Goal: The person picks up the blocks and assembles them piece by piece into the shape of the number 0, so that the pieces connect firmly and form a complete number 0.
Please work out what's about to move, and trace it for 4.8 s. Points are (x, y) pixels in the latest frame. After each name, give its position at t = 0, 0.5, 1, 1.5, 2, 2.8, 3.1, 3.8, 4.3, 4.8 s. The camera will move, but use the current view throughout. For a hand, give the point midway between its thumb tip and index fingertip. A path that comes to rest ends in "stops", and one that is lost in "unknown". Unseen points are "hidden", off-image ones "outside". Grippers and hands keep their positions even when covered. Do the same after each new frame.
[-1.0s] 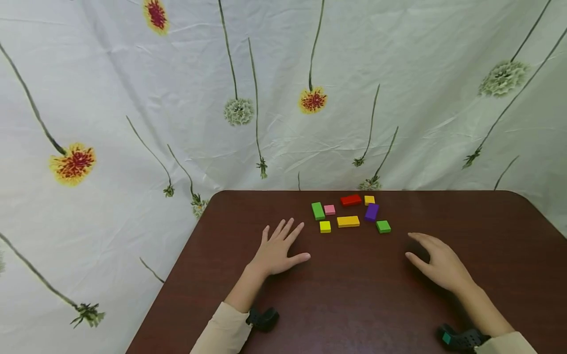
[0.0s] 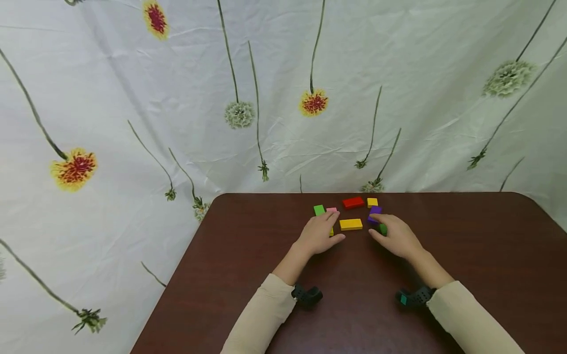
long orange-yellow block: (351, 224) (351, 224) (351, 224) (351, 225) (351, 231) (354, 257) (353, 265) stops
left hand: (330, 224) (333, 224) (332, 225) (333, 224) (333, 231) (333, 257) (332, 264) (331, 269) stops
right hand: (358, 223) (347, 222) (346, 223) (347, 224) (348, 231) (351, 257) (349, 265) (348, 271) (362, 247) (369, 229)

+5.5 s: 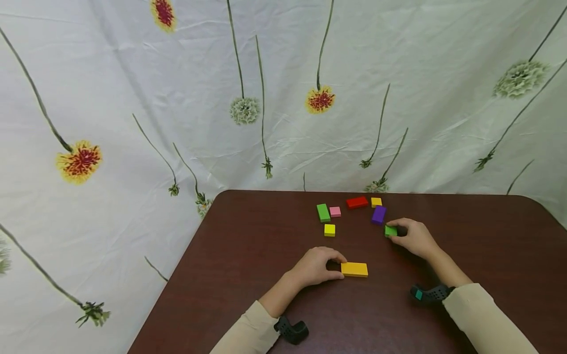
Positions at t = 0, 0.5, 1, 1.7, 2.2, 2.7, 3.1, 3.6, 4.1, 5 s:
small green square block: (391, 231) (386, 239) (379, 250) (373, 259) stops
left hand: (334, 269) (333, 269) (333, 269) (333, 269) (333, 269) (333, 269) (333, 269) (321, 236) (318, 228) (320, 239)
right hand: (376, 230) (371, 238) (363, 250) (358, 260) (356, 261) (351, 264) stops

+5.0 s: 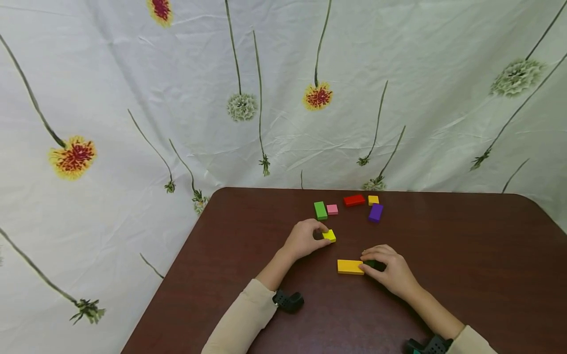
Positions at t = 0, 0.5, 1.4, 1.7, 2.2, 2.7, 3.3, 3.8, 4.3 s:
small bright yellow square block: (329, 236) (329, 250) (330, 256) stops
left hand: (318, 237) (317, 250) (319, 258) (324, 259) (330, 263) stops
right hand: (349, 263) (348, 262) (349, 264) (348, 264) (348, 264) (350, 258) (362, 216) stops

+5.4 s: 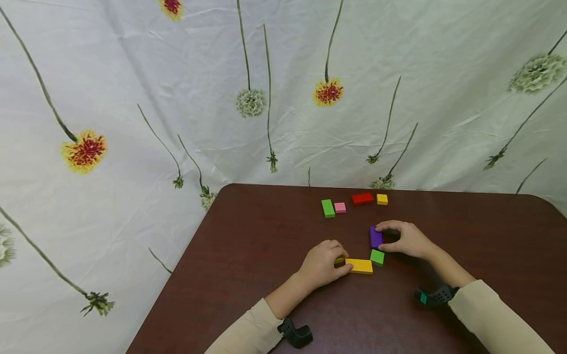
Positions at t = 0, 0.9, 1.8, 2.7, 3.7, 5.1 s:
long green block: (328, 208) (328, 208) (328, 208) (329, 209) (336, 226) (336, 237)
left hand: (338, 262) (338, 262) (336, 254) (317, 208) (325, 224) (322, 234)
right hand: (365, 238) (364, 241) (362, 249) stops

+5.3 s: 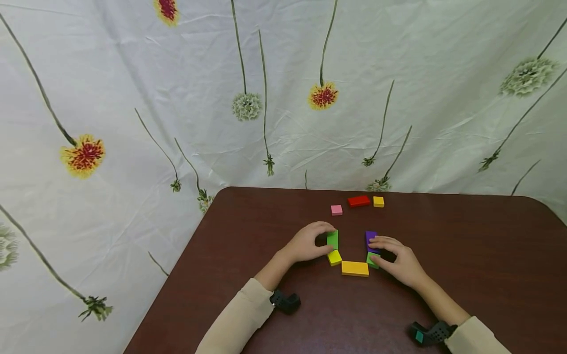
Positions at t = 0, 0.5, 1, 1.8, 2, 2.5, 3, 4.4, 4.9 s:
small orange-yellow square block: (378, 202) (378, 202) (378, 202) (378, 202) (378, 202) (379, 202) (378, 205) (369, 224) (368, 226)
left hand: (323, 238) (327, 250) stops
right hand: (357, 251) (357, 251) (360, 246) (370, 203) (371, 203) (367, 201) (367, 204) (358, 224) (358, 224)

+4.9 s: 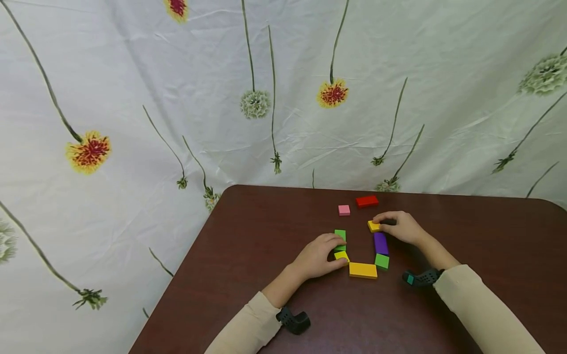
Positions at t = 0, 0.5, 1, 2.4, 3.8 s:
small pink square block: (344, 209) (344, 209) (344, 209) (345, 210) (346, 221)
left hand: (335, 252) (335, 252) (334, 252) (333, 211) (336, 219)

